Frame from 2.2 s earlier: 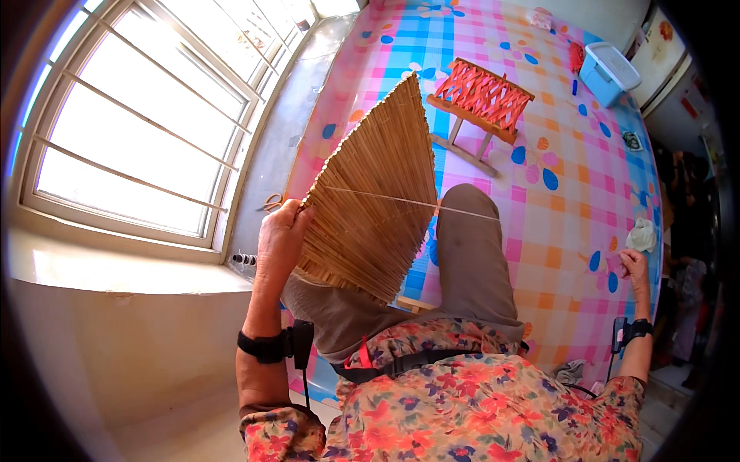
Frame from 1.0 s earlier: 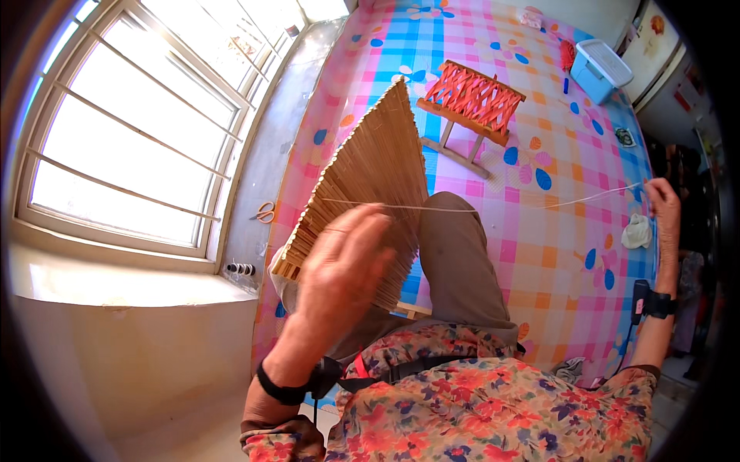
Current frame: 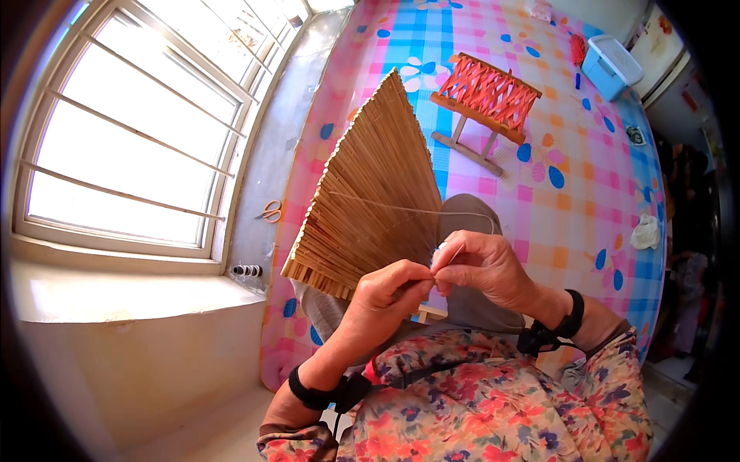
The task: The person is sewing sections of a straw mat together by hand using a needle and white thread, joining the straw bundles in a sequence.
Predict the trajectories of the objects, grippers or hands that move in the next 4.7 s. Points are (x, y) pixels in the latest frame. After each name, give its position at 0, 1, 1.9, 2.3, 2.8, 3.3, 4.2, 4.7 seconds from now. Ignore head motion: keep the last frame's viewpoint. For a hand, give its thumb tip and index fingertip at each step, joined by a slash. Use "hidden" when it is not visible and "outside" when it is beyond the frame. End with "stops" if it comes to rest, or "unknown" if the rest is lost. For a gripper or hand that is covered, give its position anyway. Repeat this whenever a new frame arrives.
straw mat: (370, 191) (378, 163) (372, 163) (373, 160) (376, 160) (453, 210) (451, 246) (455, 248)
needle with white thread: (451, 256) (327, 201) (322, 203) (323, 203) (329, 204) (448, 276) hidden hidden
left hand: (428, 289)/(428, 280) (312, 226)/(309, 224) (306, 228)/(305, 227) (308, 228)/(308, 227) (317, 234)/(313, 227) (422, 309)/(414, 277) (447, 343)/(450, 302) (452, 348)/(450, 304)
right hand: (442, 272)/(437, 265) (347, 210)/(334, 201) (351, 210)/(331, 203) (352, 209)/(333, 202) (358, 207)/(348, 206) (466, 286)/(453, 273) (492, 313)/(483, 303) (491, 311)/(484, 300)

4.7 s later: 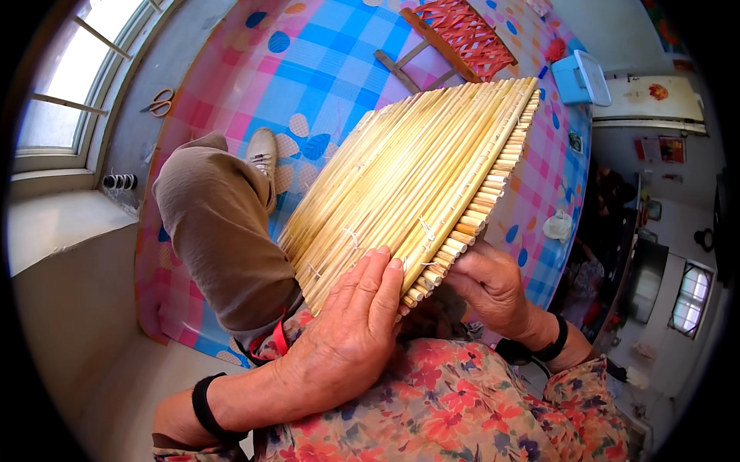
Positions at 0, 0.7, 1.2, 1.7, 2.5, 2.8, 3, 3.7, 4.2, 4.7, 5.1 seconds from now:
straw mat: (407, 185) (408, 184) (404, 186) (398, 185) (390, 181) (389, 183) (388, 184) (394, 183) (413, 171) (442, 137) (434, 124)
needle with white thread: hidden hidden (448, 269) (448, 267) hidden hidden hidden hidden (438, 255) (397, 231) (387, 221)
left hand: (388, 322)/(395, 264) (386, 313)/(396, 259) (390, 315)/(391, 261) (385, 309)/(385, 261) (381, 313)/(381, 263) (382, 314)/(383, 264) (383, 312)/(384, 264) (388, 313)/(390, 261) (389, 300)/(372, 255) (385, 238)/(351, 249) (364, 223)/(335, 240)
right hand: (442, 279)/(437, 264) (449, 276)/(444, 267) (460, 282)/(450, 267) (468, 281)/(454, 268) (459, 278)/(445, 267) (446, 279)/(438, 269) (446, 279)/(440, 270) (452, 274)/(445, 260) (463, 252)/(452, 239) (415, 235)/(401, 225) (403, 228)/(406, 223)

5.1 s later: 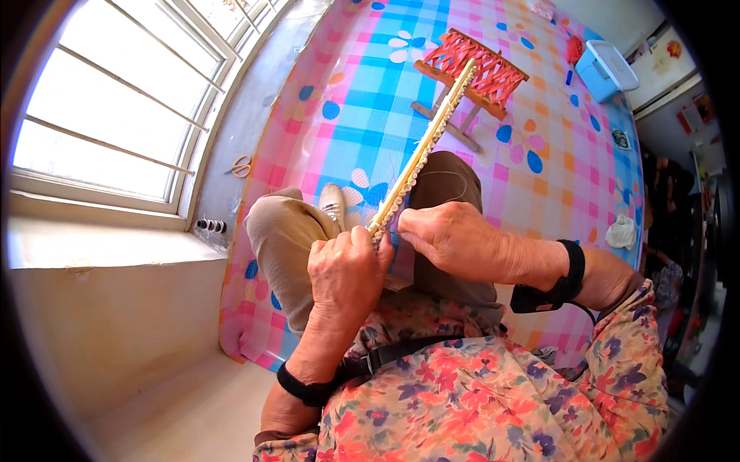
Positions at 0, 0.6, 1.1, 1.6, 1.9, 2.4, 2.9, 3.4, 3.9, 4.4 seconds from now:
straw mat: (423, 152) (420, 144) (419, 151) (413, 143) (407, 152) (392, 131) (385, 152) (348, 141) (322, 144) (330, 150)
needle with white thread: (394, 230) (411, 228) (413, 233) (423, 224) (430, 219) (440, 210) (365, 207) (313, 201) (283, 199) (290, 198)
left hand: (383, 236)/(363, 249) (385, 232)/(363, 245) (387, 238)/(362, 249) (383, 234)/(366, 243) (384, 230)/(367, 241) (358, 209)/(340, 223) (341, 223)/(325, 217) (292, 222)/(285, 217) (278, 212)/(277, 212) (288, 208)/(289, 209)
right hand: (406, 233)/(412, 231) (429, 245)/(435, 231) (411, 213)/(424, 211) (402, 226)/(405, 222) (407, 228)/(407, 221) (469, 219)/(477, 213) (389, 210)/(389, 206) (337, 206)/(332, 198) (306, 203)/(295, 196) (318, 201)/(302, 196)

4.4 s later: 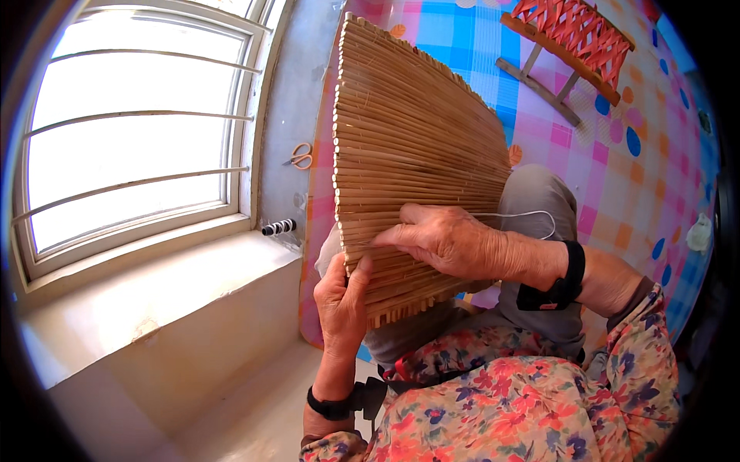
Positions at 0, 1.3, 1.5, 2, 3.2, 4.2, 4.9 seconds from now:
straw mat: (410, 167) (468, 189) (477, 217) (469, 225) (474, 225) (475, 226) (474, 197)
needle with white thread: (368, 245) (447, 297) hidden hidden (523, 294) hidden (476, 285)
left hand: (367, 257)/(368, 249) (447, 311)/(425, 284) (459, 334)/(442, 296) (466, 328)/(457, 297) (476, 326)/(470, 290) (477, 328)/(472, 291) (473, 294)/(451, 299)
right hand: (403, 247)/(383, 241) (474, 310)/(463, 303) (496, 308)/(474, 299) (516, 313)/(502, 302) (539, 308)/(528, 297) (524, 304)/(514, 292) (487, 290)/(499, 283)

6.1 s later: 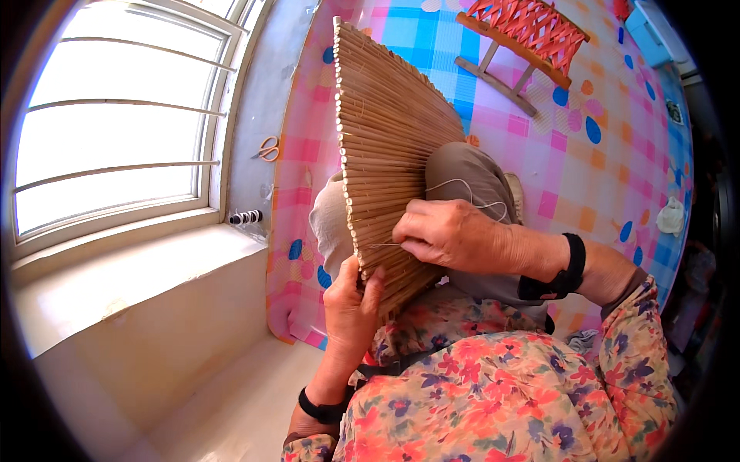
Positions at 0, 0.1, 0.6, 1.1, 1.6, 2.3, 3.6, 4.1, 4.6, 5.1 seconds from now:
straw mat: (393, 162) (386, 162) (366, 157) (363, 156) (363, 156) (363, 156) (438, 173) (421, 189) (426, 183) (429, 183)
needle with white thread: (387, 244) (372, 241) (336, 226) (330, 228) (330, 230) (330, 228) hidden hidden hidden hidden
left hand: (381, 271)/(371, 259) (370, 263)/(363, 252) (335, 248)/(335, 236) (334, 253)/(332, 236) unknown
right hand: (408, 248)/(409, 241) (400, 250)/(397, 241) (362, 233)/(352, 223) (364, 230)/(345, 228) (373, 229)/(340, 227) (371, 229)/(338, 226) (482, 261)/(456, 255) (485, 269)/(472, 257) (477, 268)/(468, 257) (487, 266)/(476, 257)

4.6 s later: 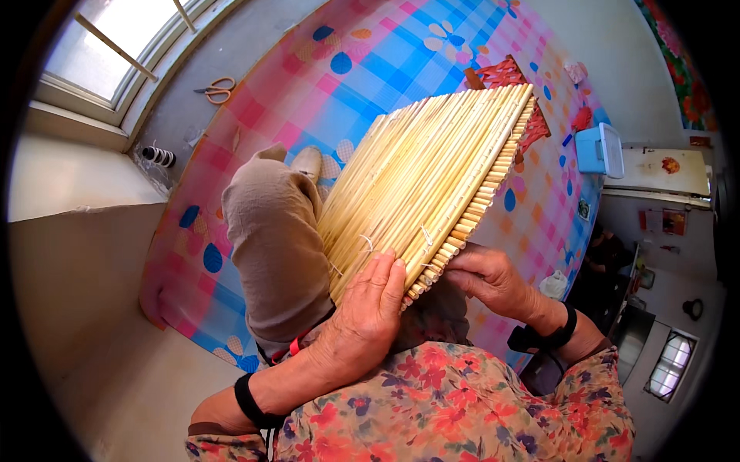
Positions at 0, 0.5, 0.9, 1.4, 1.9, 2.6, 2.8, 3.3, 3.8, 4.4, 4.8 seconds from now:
left hand: (388, 308)/(399, 265) (383, 307)/(402, 264) (391, 301)/(403, 261) (404, 299)/(407, 258) unknown
right hand: (449, 281)/(440, 270) (458, 281)/(447, 272) (461, 271)/(448, 265) (452, 267)/(451, 261) (461, 272)/(448, 259) (463, 270)/(449, 264) (462, 267)/(446, 257) (454, 259)/(446, 259) (460, 251)/(451, 246) (464, 256)/(450, 252) (459, 256)/(450, 253)

